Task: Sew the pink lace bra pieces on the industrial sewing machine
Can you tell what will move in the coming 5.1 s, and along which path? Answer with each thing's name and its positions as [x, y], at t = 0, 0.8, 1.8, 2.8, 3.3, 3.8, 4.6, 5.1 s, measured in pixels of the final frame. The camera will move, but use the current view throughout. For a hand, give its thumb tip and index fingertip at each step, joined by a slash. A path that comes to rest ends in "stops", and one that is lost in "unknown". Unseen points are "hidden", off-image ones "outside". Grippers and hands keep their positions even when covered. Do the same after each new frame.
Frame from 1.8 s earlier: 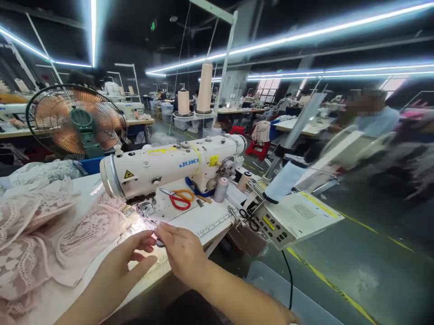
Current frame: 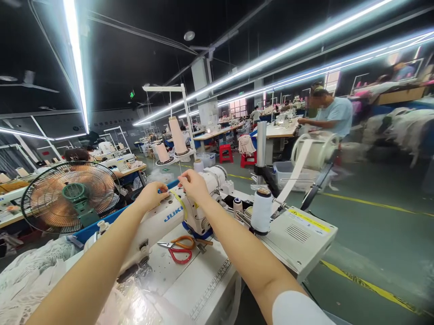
right hand: [179, 178]/[181, 180] [166, 188]/[163, 184] [167, 201]/[164, 198] [180, 194]/[178, 194] [177, 191]/[177, 193] [174, 198]/[172, 197] [164, 196]/[166, 197] [168, 197]/[168, 199]

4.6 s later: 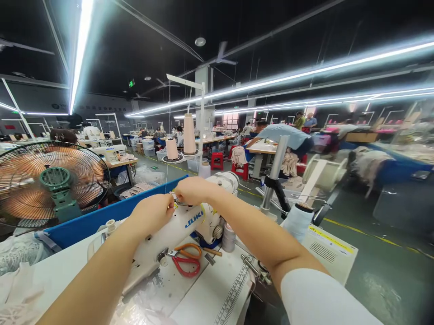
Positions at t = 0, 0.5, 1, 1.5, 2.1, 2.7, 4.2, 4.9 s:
empty metal bobbin: [176, 197] [177, 196] [186, 194] stops
left hand: [168, 208]/[170, 212] [167, 209]/[169, 213] [167, 211]/[170, 215] [167, 211]/[169, 216] [167, 212]/[170, 216] [168, 211]/[169, 216] [170, 212]/[168, 217] [175, 199]/[171, 203]
right hand: [185, 196]/[183, 198] [189, 198]/[186, 199] [190, 194]/[188, 196] [188, 200]/[187, 202] [193, 194]/[192, 195] [188, 196]/[186, 197] [201, 193]/[188, 190] [196, 271]/[193, 260]

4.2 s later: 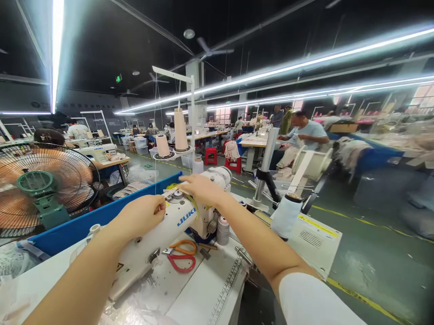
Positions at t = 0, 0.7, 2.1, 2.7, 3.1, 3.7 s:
red and orange scissors: [180, 255] [180, 259] [185, 259] [189, 268] stops
left hand: [160, 211]/[159, 217] [165, 198]/[162, 202] unknown
right hand: [193, 189]/[180, 187] [191, 267]/[189, 257] [180, 291]/[177, 290] unknown

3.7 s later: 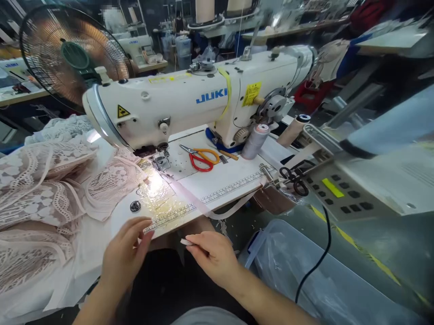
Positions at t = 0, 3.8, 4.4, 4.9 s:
metal bobbin case: [136, 206] [158, 264] stops
left hand: [152, 231]/[153, 221] [155, 263]/[160, 254] stops
right hand: [188, 243]/[183, 241] [171, 268]/[175, 276] [167, 272]/[164, 280] [174, 265]/[177, 271]

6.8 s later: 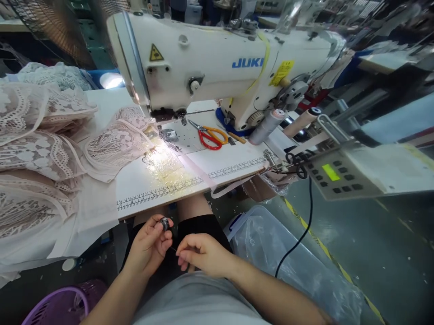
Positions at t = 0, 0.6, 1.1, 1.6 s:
red and orange scissors: [210, 135] [210, 135] [204, 139] [202, 271]
metal bobbin case: [165, 224] [163, 223] [162, 222] [139, 217]
left hand: [166, 225]/[162, 219] [156, 210]/[144, 212] [164, 222]/[163, 220] [142, 221]/[134, 215]
right hand: [178, 253]/[179, 255] [233, 228]/[232, 235] [208, 139]/[207, 137] [210, 264]/[194, 282]

